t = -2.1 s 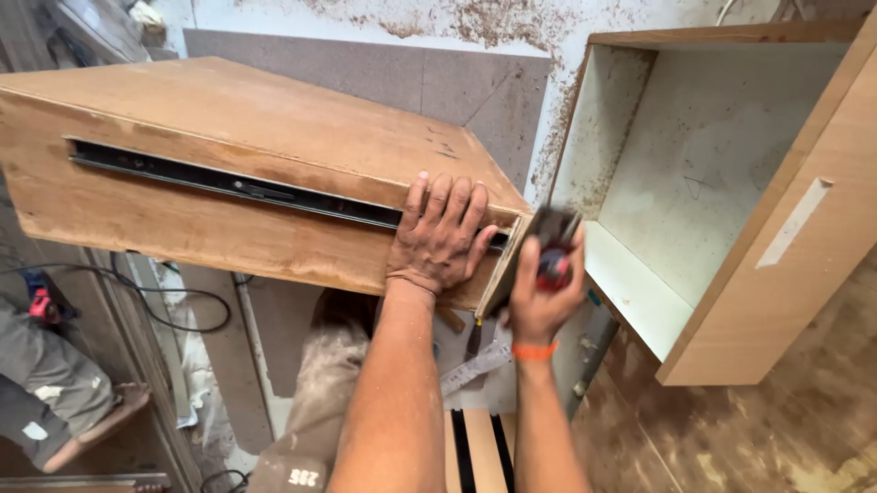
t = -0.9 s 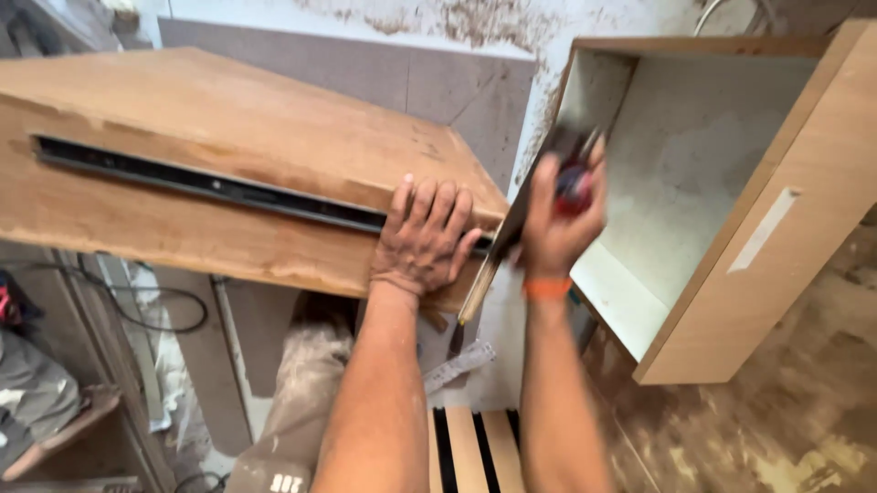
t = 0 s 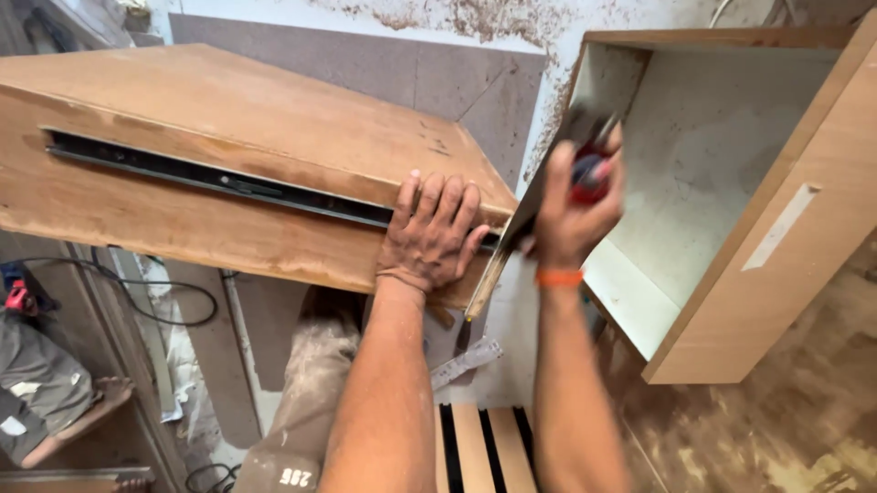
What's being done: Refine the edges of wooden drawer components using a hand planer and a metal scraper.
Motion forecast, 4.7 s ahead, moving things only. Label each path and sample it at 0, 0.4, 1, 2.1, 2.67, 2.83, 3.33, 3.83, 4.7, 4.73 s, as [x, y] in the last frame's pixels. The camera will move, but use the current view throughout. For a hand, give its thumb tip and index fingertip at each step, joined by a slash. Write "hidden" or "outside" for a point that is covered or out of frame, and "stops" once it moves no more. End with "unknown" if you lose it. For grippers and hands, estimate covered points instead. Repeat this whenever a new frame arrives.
wooden drawer with black slide rails and white interior: [254, 167] [256, 164] [264, 154] [269, 153] [286, 151] [300, 166] [373, 247] [479, 291] [405, 191] [399, 192]
red and black metal hand plane: [573, 175] [575, 159] [555, 220] [576, 174] [569, 173] [533, 258] [444, 450] [471, 409] [536, 307] [534, 306]
left hand: [485, 226]/[470, 183] [482, 221]/[470, 179] [484, 218]/[472, 176] [481, 214]/[469, 170] [485, 215]/[474, 172] [484, 217]/[472, 175] [472, 248]/[464, 188] outside [509, 206]/[505, 157] [509, 205]/[505, 156]
right hand: [560, 160]/[589, 139] [566, 133]/[594, 112] [541, 199]/[572, 182] [568, 152]/[608, 125] [547, 162]/[589, 139] [517, 250]/[559, 230] [467, 432]/[467, 415] unknown

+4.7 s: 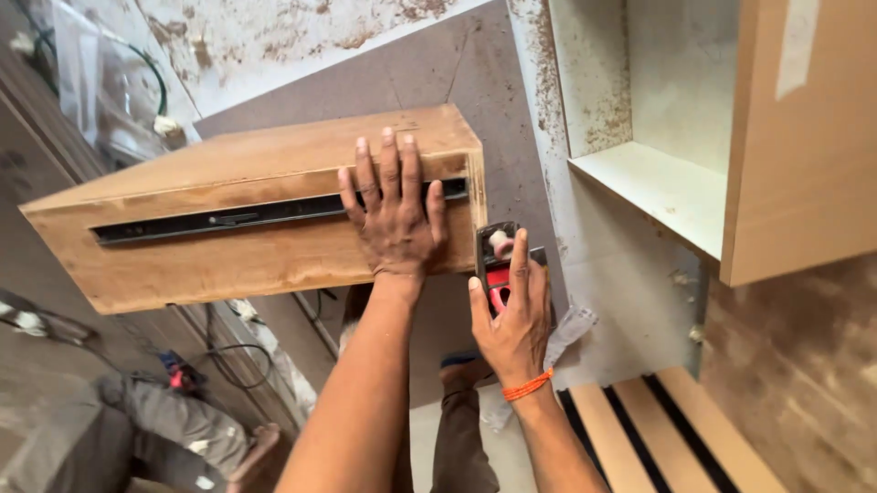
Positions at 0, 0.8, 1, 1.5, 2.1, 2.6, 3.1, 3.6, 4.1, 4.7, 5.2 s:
wooden drawer with black slide rails and white interior: [267, 208] [229, 229] [240, 229] [243, 215] [267, 221] [264, 217] [247, 206] [241, 206] [247, 201] [248, 192] [254, 192]
red and black metal hand plane: [500, 271] [469, 272] [473, 288] [473, 292] [483, 250] [476, 205] [476, 261] [473, 272] [464, 278] [466, 223] [468, 141]
left hand: [434, 180]/[403, 136] [420, 177]/[390, 136] stops
right hand: [474, 283]/[530, 231] [448, 275]/[473, 232] [455, 289]/[474, 255] [457, 287]/[474, 256] [461, 264]/[482, 230] [459, 226]/[484, 187] [457, 266]/[478, 231] [457, 266]/[476, 233] [448, 263]/[468, 227] [449, 230]/[474, 194] [451, 143]/[479, 104]

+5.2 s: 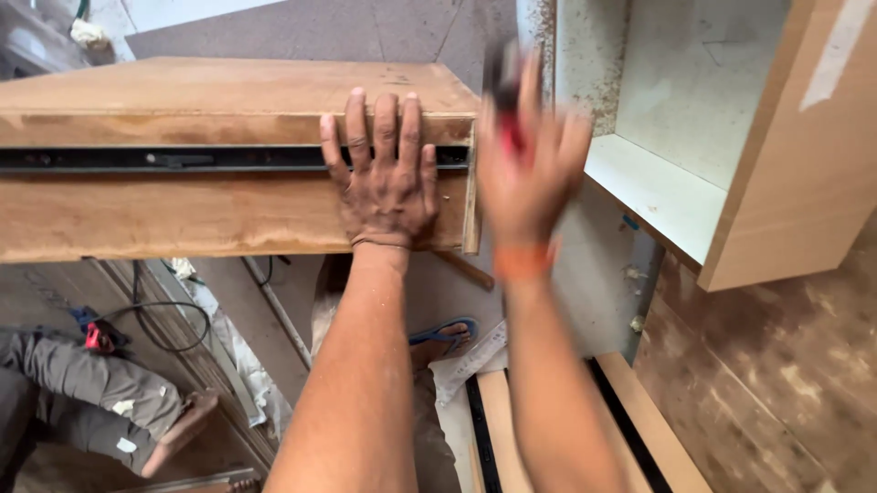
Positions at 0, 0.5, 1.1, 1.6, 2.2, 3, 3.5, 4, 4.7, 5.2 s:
wooden drawer with black slide rails and white interior: [240, 157] [226, 154] [225, 155] [231, 150] [228, 151] [223, 146] [219, 147] [272, 136] stops
red and black metal hand plane: [507, 116] [515, 321] [475, 317] [478, 264] [470, 234] [468, 207] [554, 178] [514, 457] [492, 427] [507, 423]
left hand: [430, 145]/[410, 95] [452, 156]/[422, 89] [462, 184]/[428, 96] [434, 158]/[422, 99] [427, 155]/[421, 97] [425, 151]/[418, 91] [432, 152]/[417, 94] [470, 269]/[466, 264] [467, 230]/[471, 226] [475, 250]/[474, 241]
right hand: [484, 115]/[530, 73] [547, 293]/[516, 276] [479, 302]/[493, 281] [455, 261]/[486, 232] [446, 231]/[474, 198] [447, 201]/[479, 163] [546, 166]/[599, 126] [502, 440]/[519, 420] [476, 418]/[495, 396] [495, 412]/[515, 389]

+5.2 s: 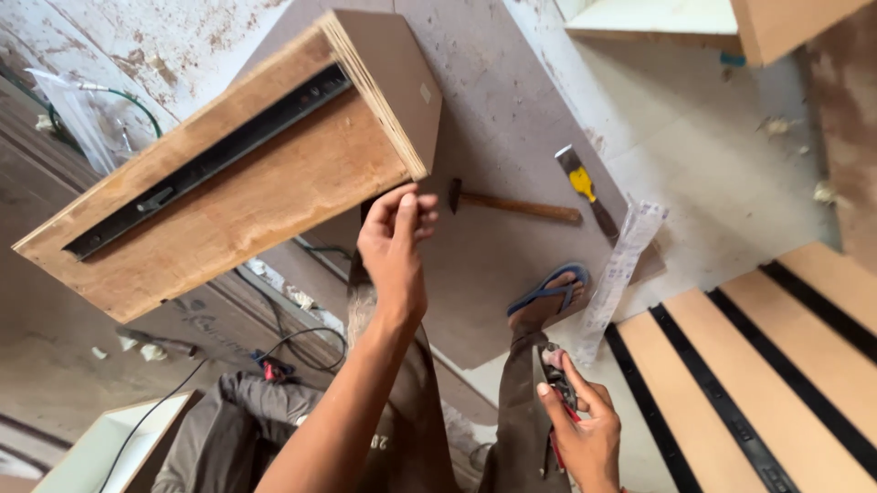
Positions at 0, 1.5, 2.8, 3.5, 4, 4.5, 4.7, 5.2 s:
wooden drawer with black slide rails and white interior: [247, 162] [261, 186] [205, 171] [204, 178] [226, 189] [235, 163] [244, 115] [317, 146]
red and black metal hand plane: [552, 404] [395, 171] outside outside outside outside outside hidden
left hand: [409, 197]/[415, 187] [267, 43]/[268, 61] outside outside/[191, 0] [187, 6]/[176, 4] [43, 285]/[97, 238] [15, 195]/[77, 169] [118, 134]/[149, 123]
right hand: [543, 391]/[568, 357] [374, 180]/[371, 118] outside [436, 105]/[440, 116] [380, 87]/[363, 93] [425, 149]/[402, 137] [449, 127]/[422, 134] [420, 162]/[451, 146]

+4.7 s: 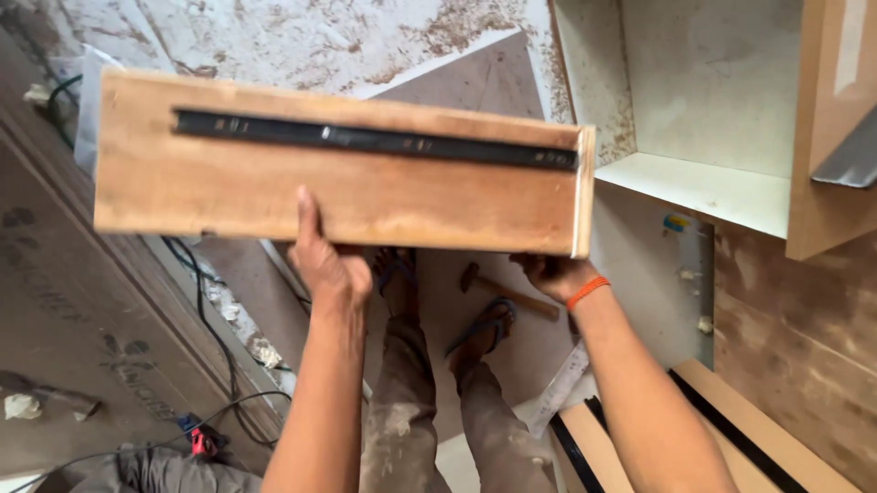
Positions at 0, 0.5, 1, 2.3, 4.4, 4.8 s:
wooden drawer with black slide rails and white interior: [343, 167] [383, 206] [386, 200] [378, 181] [363, 111] [381, 116]
red and black metal hand plane: [850, 155] hidden hidden hidden outside outside
left hand: [303, 193]/[310, 182] [328, 162]/[329, 158] [371, 132]/[363, 130] [411, 276]/[403, 239] [520, 207]/[509, 193] [500, 230]/[498, 224]
right hand: [550, 229]/[525, 228] [494, 245]/[513, 239] [509, 259]/[518, 252] [508, 194]/[514, 195] outside outside

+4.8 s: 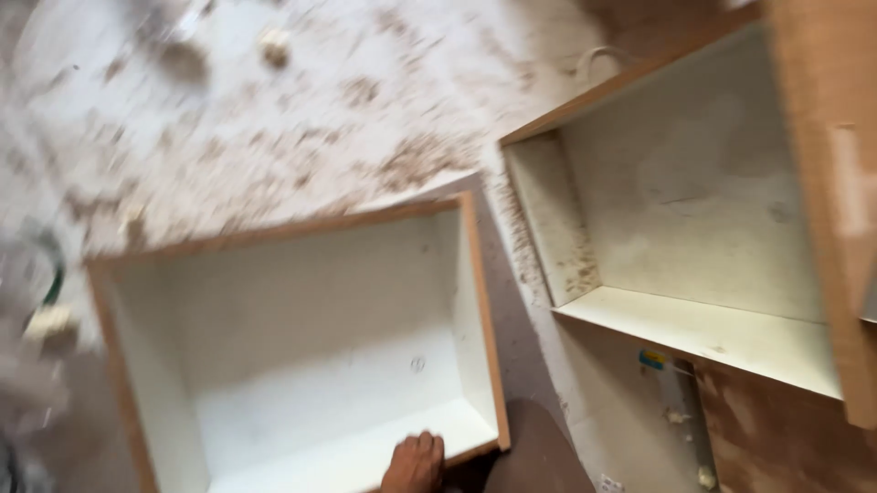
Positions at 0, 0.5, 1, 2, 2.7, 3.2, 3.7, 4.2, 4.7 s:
wooden drawer with black slide rails and white interior: [302, 349] [324, 341] [308, 372] [326, 349] [315, 342] [316, 343] stops
red and black metal hand plane: [870, 299] [761, 468] outside [514, 462] [498, 365] [497, 320] [516, 485] [500, 399] [500, 308]
left hand: [434, 456]/[431, 448] [442, 447]/[431, 448] [442, 453]/[426, 439] [457, 473]/[450, 444] [462, 466]/[452, 445] [459, 462]/[451, 447] [458, 460]/[450, 444] [454, 452]/[449, 445] [452, 448]/[445, 444]

